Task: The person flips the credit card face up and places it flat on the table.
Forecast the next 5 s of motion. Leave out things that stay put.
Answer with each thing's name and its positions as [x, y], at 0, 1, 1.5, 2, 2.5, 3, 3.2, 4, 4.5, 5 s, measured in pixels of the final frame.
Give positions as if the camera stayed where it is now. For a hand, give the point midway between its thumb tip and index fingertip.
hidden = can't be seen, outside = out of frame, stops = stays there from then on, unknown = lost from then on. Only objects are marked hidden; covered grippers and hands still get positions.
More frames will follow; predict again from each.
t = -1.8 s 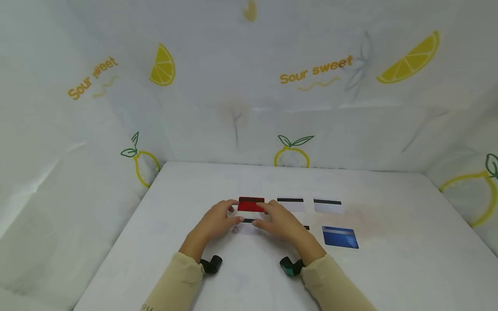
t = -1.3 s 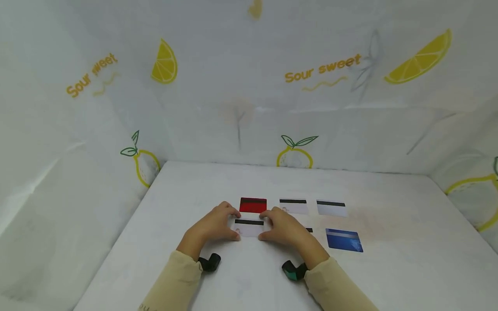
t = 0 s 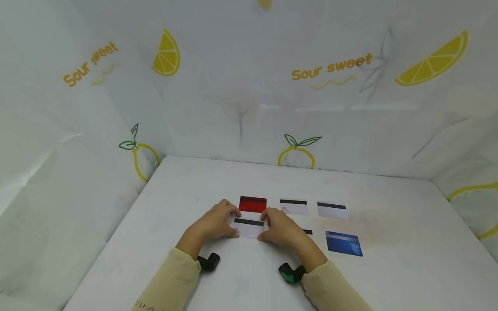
left hand: [245, 228] [246, 230] [247, 226] [249, 224] [252, 226] [254, 223] [256, 225] [250, 226] stops
right hand: [265, 231] [262, 230] [262, 227] [258, 225] [255, 226] [254, 219] [254, 219] [261, 221] [261, 229] [260, 230]

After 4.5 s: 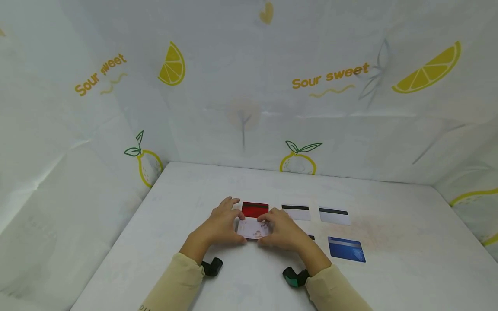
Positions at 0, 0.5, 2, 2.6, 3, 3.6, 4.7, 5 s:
left hand: [250, 233] [250, 233] [250, 235] [250, 231] [251, 212] stops

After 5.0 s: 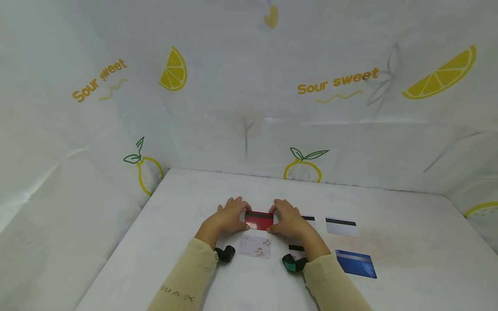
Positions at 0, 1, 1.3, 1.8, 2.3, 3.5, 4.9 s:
right hand: [274, 224] [271, 224] [270, 223] [271, 221] [271, 218] [262, 217] [262, 213]

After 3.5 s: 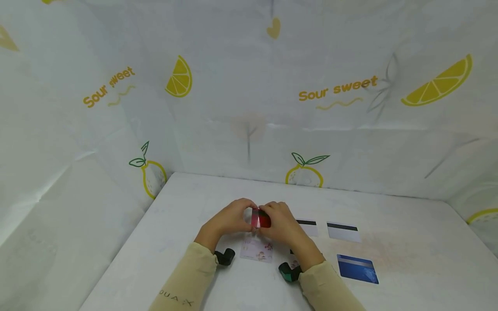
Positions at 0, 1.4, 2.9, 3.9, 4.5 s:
right hand: [263, 220] [264, 216] [271, 218] [271, 226] [271, 227]

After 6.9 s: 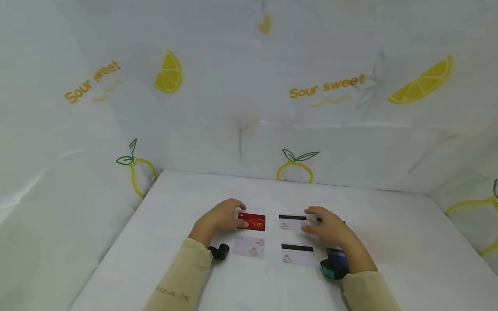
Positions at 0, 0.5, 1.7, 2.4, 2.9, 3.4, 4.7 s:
left hand: [252, 219] [273, 218] [290, 223] stops

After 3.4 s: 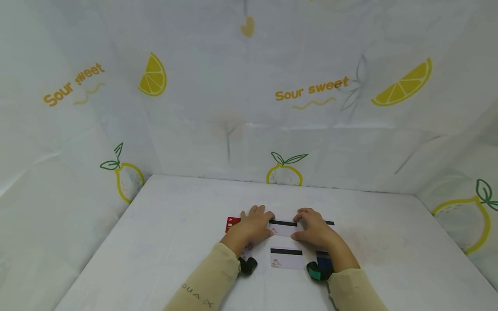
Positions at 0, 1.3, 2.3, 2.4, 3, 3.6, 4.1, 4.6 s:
right hand: [299, 230] [295, 227] [294, 227] [294, 226] [290, 223] stops

